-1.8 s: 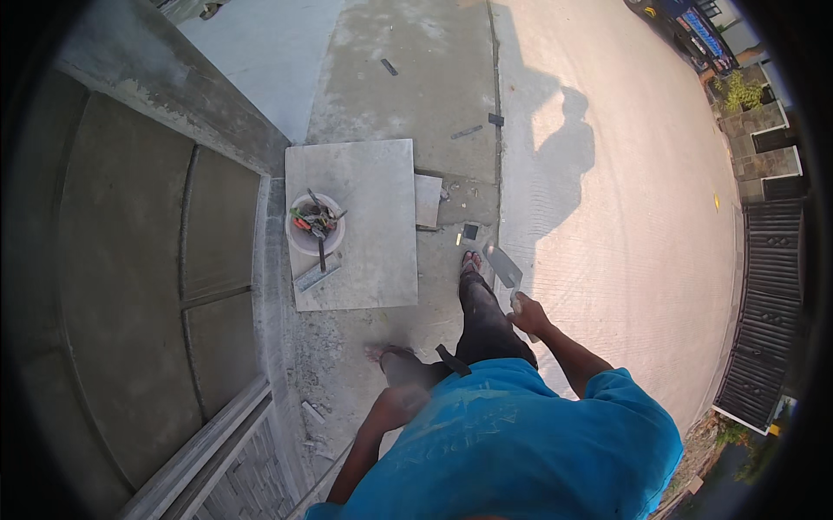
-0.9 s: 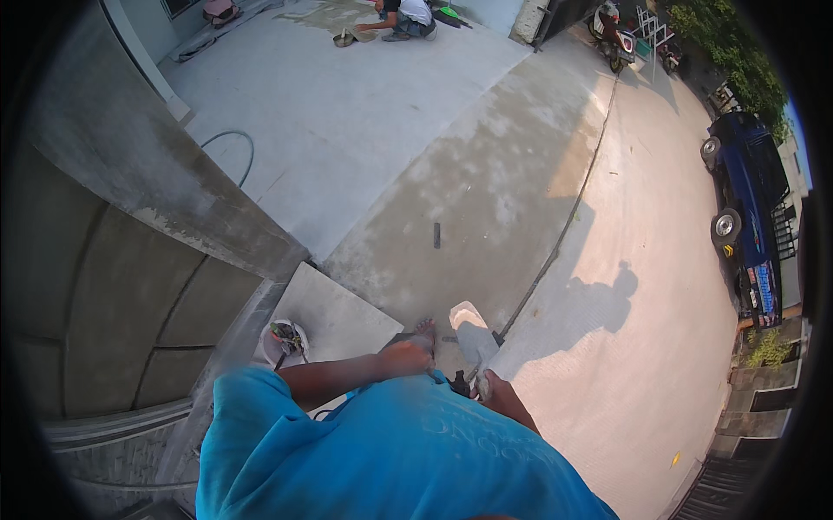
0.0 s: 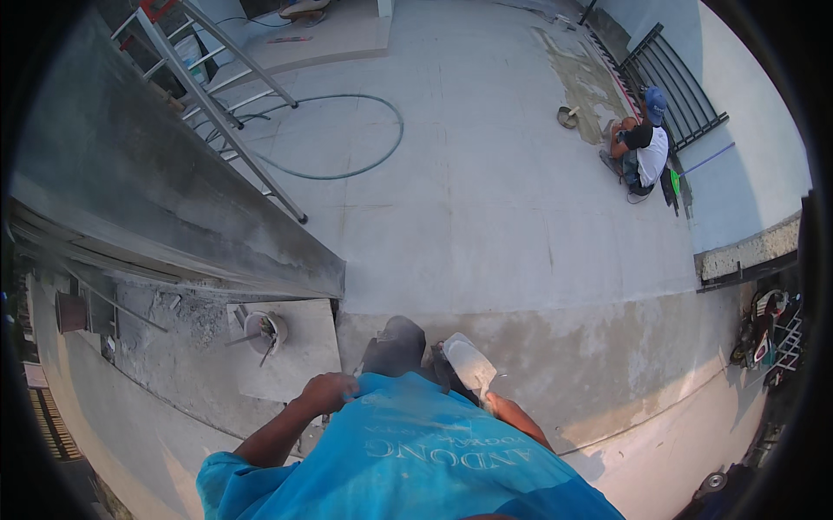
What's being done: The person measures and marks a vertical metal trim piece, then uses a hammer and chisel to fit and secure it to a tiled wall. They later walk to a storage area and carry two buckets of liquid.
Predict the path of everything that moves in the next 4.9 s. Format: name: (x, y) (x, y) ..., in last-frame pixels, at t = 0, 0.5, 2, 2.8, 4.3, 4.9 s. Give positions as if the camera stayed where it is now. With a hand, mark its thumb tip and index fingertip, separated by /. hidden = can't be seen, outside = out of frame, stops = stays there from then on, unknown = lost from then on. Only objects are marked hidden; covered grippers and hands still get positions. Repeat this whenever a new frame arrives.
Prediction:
metal trowel with wooden handle: (472, 370) (500, 206) (388, 31) (249, 36) (161, 136) (171, 166)
left hand: (351, 400)/(352, 392) (385, 258)/(383, 262) (289, 33)/(286, 36) (229, 55)/(228, 61) (173, 172)/(179, 176) (183, 171)/(184, 175)
right hand: (483, 412)/(485, 404) (496, 234)/(500, 228) (391, 35)/(395, 37) (257, 35)/(257, 35) (164, 122)/(163, 122) (171, 152)/(169, 157)

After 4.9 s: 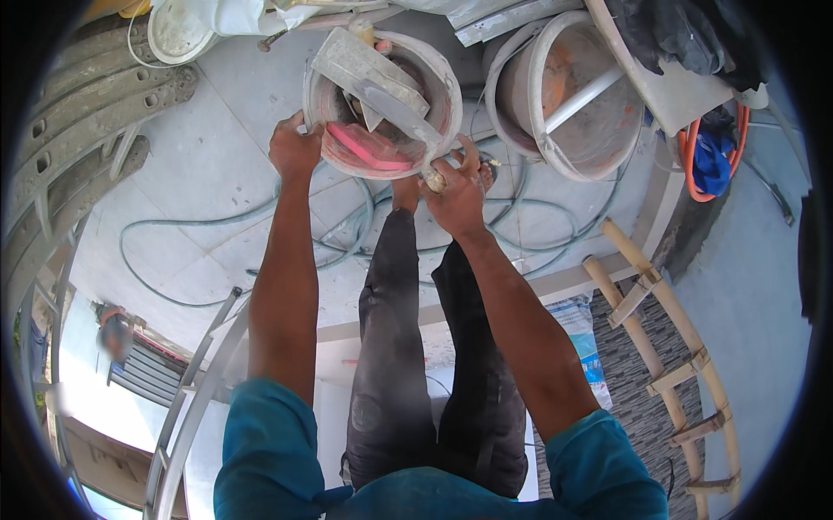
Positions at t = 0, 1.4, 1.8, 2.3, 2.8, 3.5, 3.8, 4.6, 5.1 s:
metal trowel with wooden handle: (407, 123) (587, 206) (523, 223) (608, 217) (684, 208) (625, 230) (712, 261) (588, 258) (550, 246)
orange bucket of plastering tools with pink float: (379, 104) (375, 242) (422, 251) (463, 263) (449, 276) (492, 292) (741, 99) outside outside
dirty orange bucket with thick white-crusted rim: hidden (418, 102) (418, 102) (418, 102) (418, 102) (418, 102) (418, 102) (418, 102) (376, 107)
left hand: (320, 124)/(306, 111) (316, 306)/(298, 271) (360, 310)/(341, 279) (393, 322)/(375, 280) (377, 329)/(368, 293) (385, 328)/(386, 300) (602, 80)/outside (294, 125)/(282, 131) (331, 130)/(319, 129)
right hand: (425, 183)/(434, 161) (520, 272)/(540, 268) (451, 365)/(502, 300) (506, 330)/(546, 241) (616, 294)/(618, 256) (561, 312)/(587, 285) (662, 283)/(662, 279) (545, 301)/(555, 300) (520, 303)/(532, 302)

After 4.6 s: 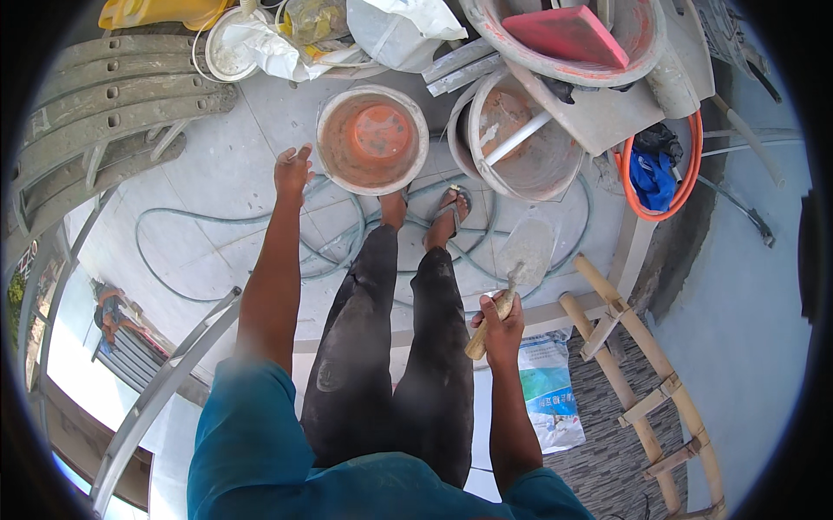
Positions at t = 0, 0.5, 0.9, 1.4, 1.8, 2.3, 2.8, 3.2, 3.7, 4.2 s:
metal trowel with wooden handle: (523, 263) (494, 254) (485, 249) (477, 243) (437, 129) (429, 150) (526, 236) (548, 258) (542, 274) (512, 252)
dirty orange bucket with thick white-crusted rim: (372, 139) (378, 137) (373, 150) (374, 153) (354, 205) (319, 256) (338, 151) (377, 129) (371, 133) (360, 183)
orange bucket with grey cement-coated interior: hidden hidden hidden hidden (402, 163) (411, 212) (442, 249) (461, 248) (460, 252) (539, 237)
left hand: (307, 147)/(298, 150) (335, 156)/(326, 154) (327, 165)/(321, 155) (324, 167)/(317, 161) (309, 217)/(308, 205) (279, 284)/(277, 274) (310, 193)/(304, 188) (341, 157)/(333, 158) (335, 167)/(331, 165) (355, 243)/(355, 239)
right hand: (484, 296)/(494, 298) (466, 300)/(478, 302) (460, 294)/(474, 295) (450, 284)/(464, 283) (418, 190)/(432, 182) (406, 212)/(423, 206) (471, 285)/(493, 284) (492, 288)/(510, 285) (493, 303)/(505, 297) (516, 263)/(514, 257)

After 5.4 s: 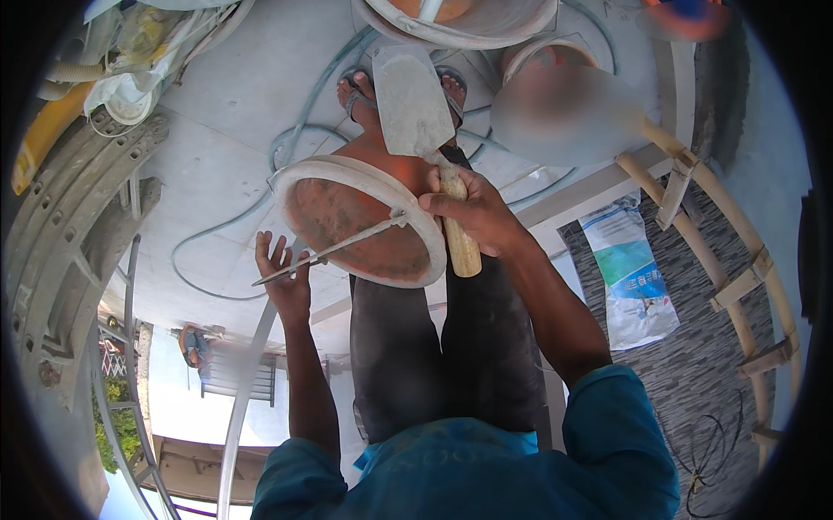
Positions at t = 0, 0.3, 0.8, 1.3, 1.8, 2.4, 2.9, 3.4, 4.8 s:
metal trowel with wooden handle: (419, 123) (415, 130) (451, 113) (599, 200) (541, 296) (509, 306) (444, 327) (302, 339) (330, 389)
dirty orange bucket with thick white-crusted rim: (361, 218) (364, 227) (381, 219) (299, 89) (313, 66) stops
orange bucket with grey cement-coated interior: (551, 75) (551, 75) (551, 75) (551, 75) (551, 75) (554, 86) (560, 161) (589, 156) (477, 359)
bright orange bucket with wire handle: hidden hidden (431, 173) (509, 189) (542, 238) (510, 259) (475, 297) (362, 331) (363, 387)
left hand: (306, 256)/(263, 234) (364, 254)/(369, 213) (386, 258)/(403, 246) (237, 124)/(230, 115) (297, 102)/(287, 105) (509, 75)/(499, 63) (485, 129)/(479, 105) (620, 134)/(586, 93) (486, 361)/(487, 353)
right hand: (420, 208)/(431, 190) (418, 225)/(422, 204) (451, 200)/(461, 180) (556, 241)/(568, 221) (539, 286)/(539, 283) (496, 299)/(490, 294) (440, 316)/(431, 309) (325, 322)/(312, 314) (345, 381)/(341, 376)

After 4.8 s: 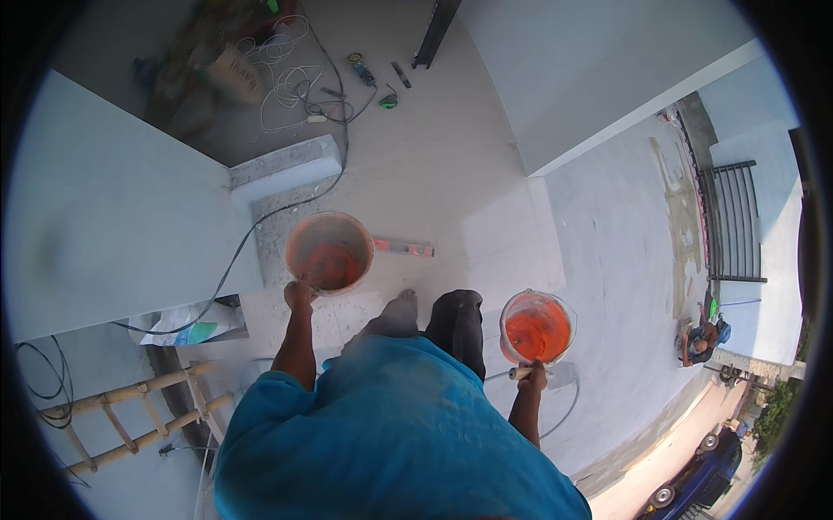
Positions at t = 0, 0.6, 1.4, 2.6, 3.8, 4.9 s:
metal trowel with wooden handle: (556, 376) (556, 140) outside (186, 42) (190, 83) (237, 47)
orange bucket with grey cement-coated interior: (329, 252) (316, 183) (259, 111) (176, 144) stops
bright orange bucket with wire handle: (538, 328) (505, 118) (372, 2) (162, 71) (184, 101) (184, 101)
left hand: (306, 271)/(306, 281) (309, 214)/(309, 224) (260, 133)/(263, 143) (192, 151)/(194, 157) (188, 149)/(194, 156) (207, 54)/(206, 64)
right hand: (538, 357)/(535, 359) (532, 145)/(536, 149) (403, 7)/(408, 11) (181, 54)/(186, 54) (186, 91)/(193, 84) (232, 53)/(238, 48)

